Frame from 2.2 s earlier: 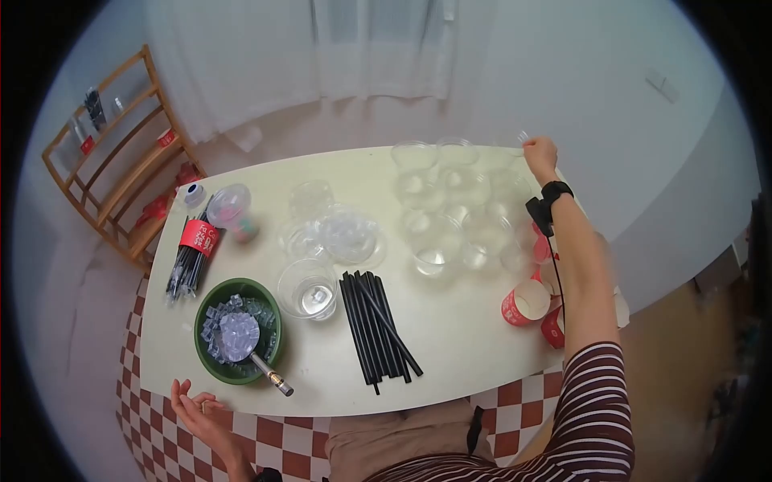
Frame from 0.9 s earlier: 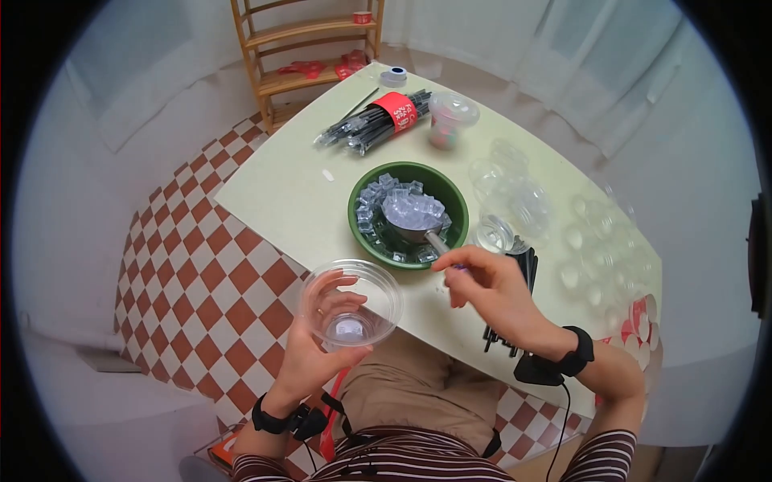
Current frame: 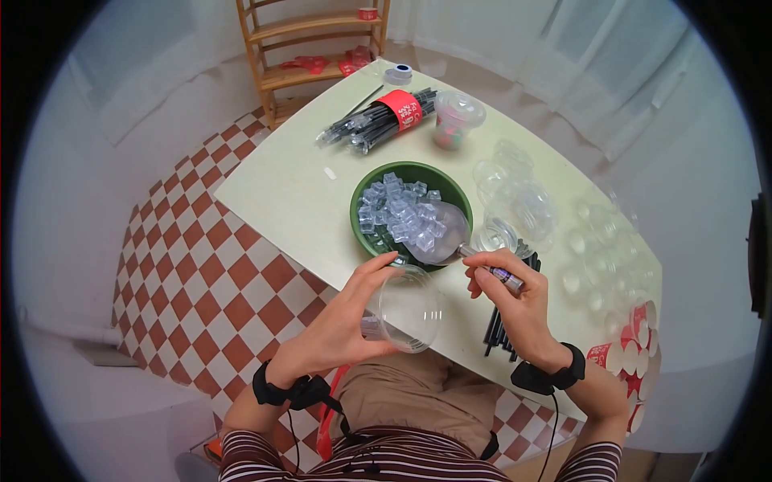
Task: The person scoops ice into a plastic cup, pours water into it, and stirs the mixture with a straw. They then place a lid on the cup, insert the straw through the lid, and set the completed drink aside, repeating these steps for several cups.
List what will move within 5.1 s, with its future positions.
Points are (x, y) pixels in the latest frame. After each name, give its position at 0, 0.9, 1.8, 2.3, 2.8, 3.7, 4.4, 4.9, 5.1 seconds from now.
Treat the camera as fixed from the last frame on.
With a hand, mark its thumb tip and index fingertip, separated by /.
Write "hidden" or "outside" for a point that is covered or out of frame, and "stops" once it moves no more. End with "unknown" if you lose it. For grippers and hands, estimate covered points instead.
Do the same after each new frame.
clear plastic cup: (403, 310) (375, 302) (355, 278) (352, 277) (320, 257) (348, 268) (346, 285) (363, 317) (366, 332)
metal ice scoop: (439, 234) (445, 230) (450, 229) (428, 223) (416, 226) (415, 270) (433, 217) (425, 230) (424, 230)
left hand: (402, 348)/(404, 269) (384, 350)/(366, 262) (374, 314)/(336, 243) (371, 313)/(333, 242) (343, 285)/(304, 228) (374, 308)/(334, 234) (367, 325)/(330, 253) (379, 356)/(351, 278) (381, 375)/(353, 289)
right hand: (478, 272)/(464, 262) (491, 276)/(480, 262) (505, 277)/(492, 260) (476, 264)/(461, 248) (470, 270)/(453, 255) (480, 344)/(459, 333) (460, 276)/(452, 243) (425, 316)/(438, 253) (452, 330)/(468, 265)

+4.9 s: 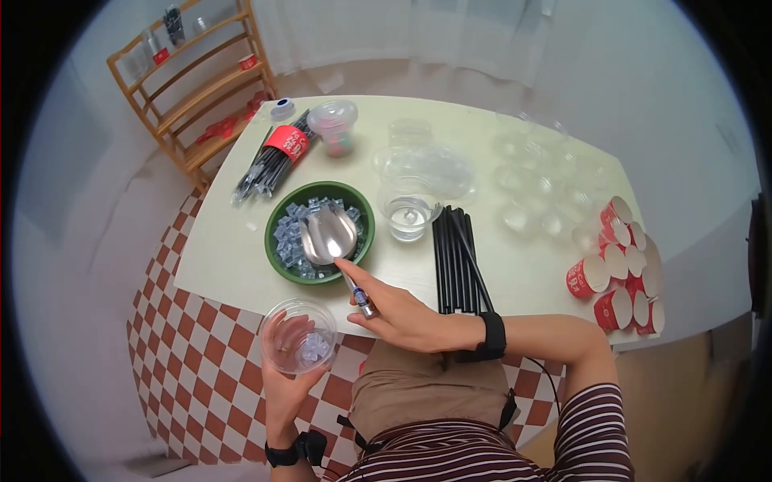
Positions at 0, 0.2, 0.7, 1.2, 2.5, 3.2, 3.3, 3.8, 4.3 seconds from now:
clear plastic cup: (299, 337) (305, 349) (414, 382) (476, 351) (526, 273) stops
left hand: (328, 366)/(282, 309) (335, 382)/(286, 317) (429, 428)/(403, 343) (485, 395)/(464, 315) (399, 299)/(382, 260) (377, 297)/(342, 267) (376, 299)/(342, 269) (426, 237)/(376, 204) (432, 234)/(393, 198)
right hand: (355, 316)/(341, 256) (386, 318)/(372, 255) (472, 322)/(466, 290) (482, 306)/(479, 277) (467, 331)/(464, 304) (472, 336)/(469, 310) (472, 337)/(470, 311) (474, 341)/(471, 317) (478, 337)/(479, 303)

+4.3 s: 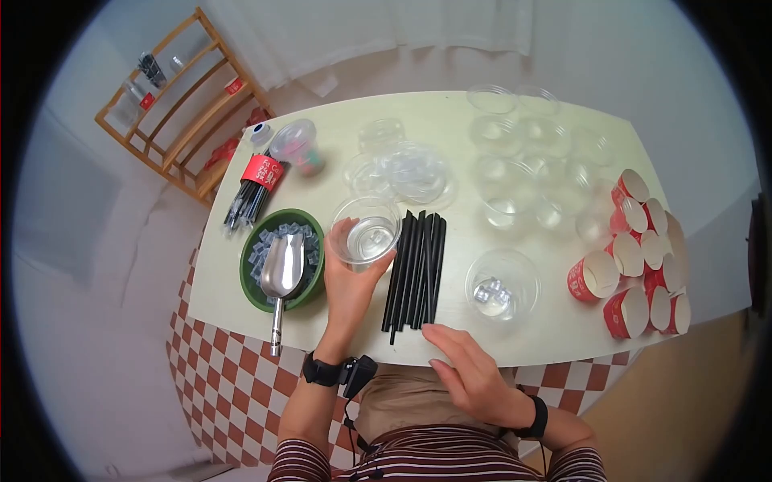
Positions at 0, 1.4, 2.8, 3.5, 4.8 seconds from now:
clear plastic cup of water: (365, 233) (423, 299) (432, 301) stops
left hand: (391, 253)/(348, 219) (434, 334)/(407, 269) (430, 338)/(419, 271) stops
right hand: (436, 365)/(430, 332) (427, 387)/(460, 325) (425, 391)/(462, 328) unknown

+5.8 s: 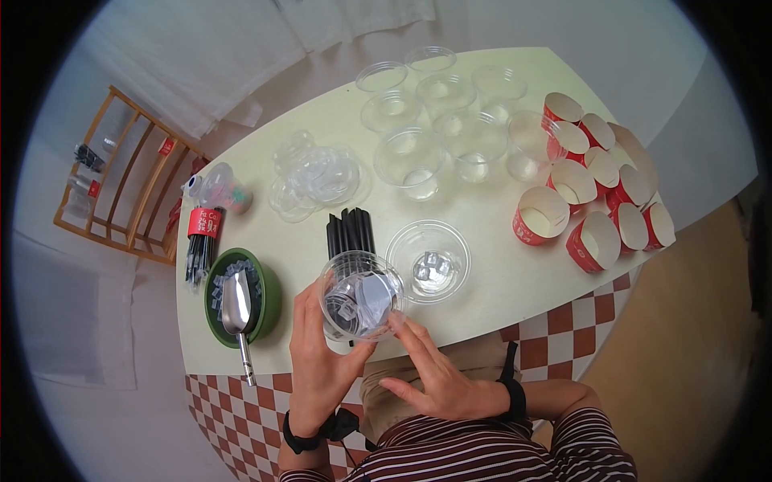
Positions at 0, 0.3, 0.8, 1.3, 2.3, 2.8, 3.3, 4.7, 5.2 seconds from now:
clear plastic cup of water: (362, 296) (363, 297) (362, 296) (360, 297) (288, 236) (294, 238) stops
black straw: hidden hidden hidden hidden hidden (376, 267) (468, 283) (453, 267) (460, 267)
left hand: (368, 334)/(331, 273) (374, 331)/(332, 272) (375, 330)/(331, 273) (374, 332)/(327, 280) (302, 245)/(264, 238) (313, 261)/(271, 251) (425, 327)/(352, 269) (455, 289)/(410, 247) (453, 291)/(409, 246)

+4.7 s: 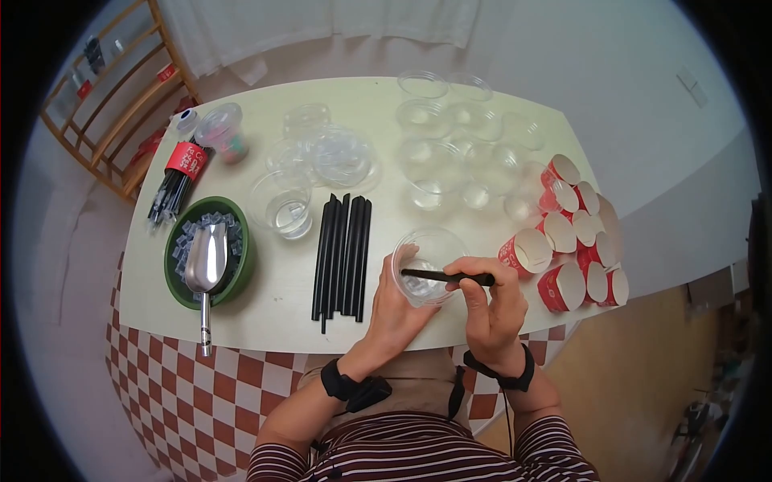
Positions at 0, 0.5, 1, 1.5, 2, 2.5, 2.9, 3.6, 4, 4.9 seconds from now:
black straw: (448, 277) (452, 279) (450, 280) (449, 287) (467, 284) (453, 286) (438, 300) (427, 301) (427, 301) (493, 290)
right hand: (455, 279)/(469, 264) (460, 276)/(475, 262) (456, 280)/(471, 266) (460, 299)/(475, 284) (478, 286)/(495, 274) (461, 303)/(469, 289) (437, 338)/(455, 296) outside outside (507, 305)/(520, 285)

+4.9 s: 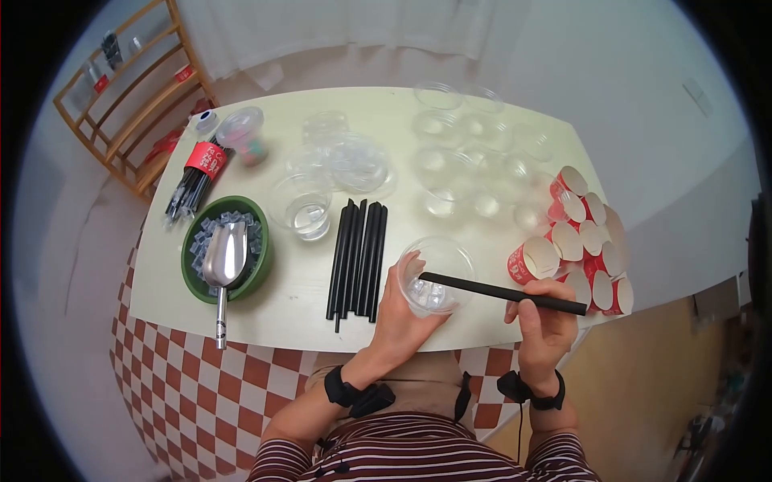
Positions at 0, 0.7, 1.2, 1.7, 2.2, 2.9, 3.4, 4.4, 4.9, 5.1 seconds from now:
black straw: (502, 293) (464, 295) (452, 303) (452, 303) (452, 303) (452, 303) (452, 303) (462, 311) (365, 284) (341, 259)
clear plastic lid: (358, 164) (358, 164) (358, 164) (360, 156) (359, 164) (354, 164) (356, 164) (398, 131) (462, 259) (435, 274)
left hand: (452, 309)/(414, 252) (444, 313)/(413, 249) (445, 317)/(400, 248) (417, 345)/(372, 279) (410, 336)/(371, 274) (403, 334)/(372, 278) (401, 333)/(374, 279) (448, 323)/(458, 290) (381, 294)/(373, 276) (363, 275)/(349, 249)
right hand: (515, 306)/(528, 286) (464, 305)/(465, 289) (421, 186)/(407, 154) (336, 175)/(348, 139) (343, 175)/(343, 158) (355, 165)/(341, 159) (359, 167)/(347, 162) (438, 156)/(446, 146) (496, 294)/(501, 280) (475, 319)/(473, 299)

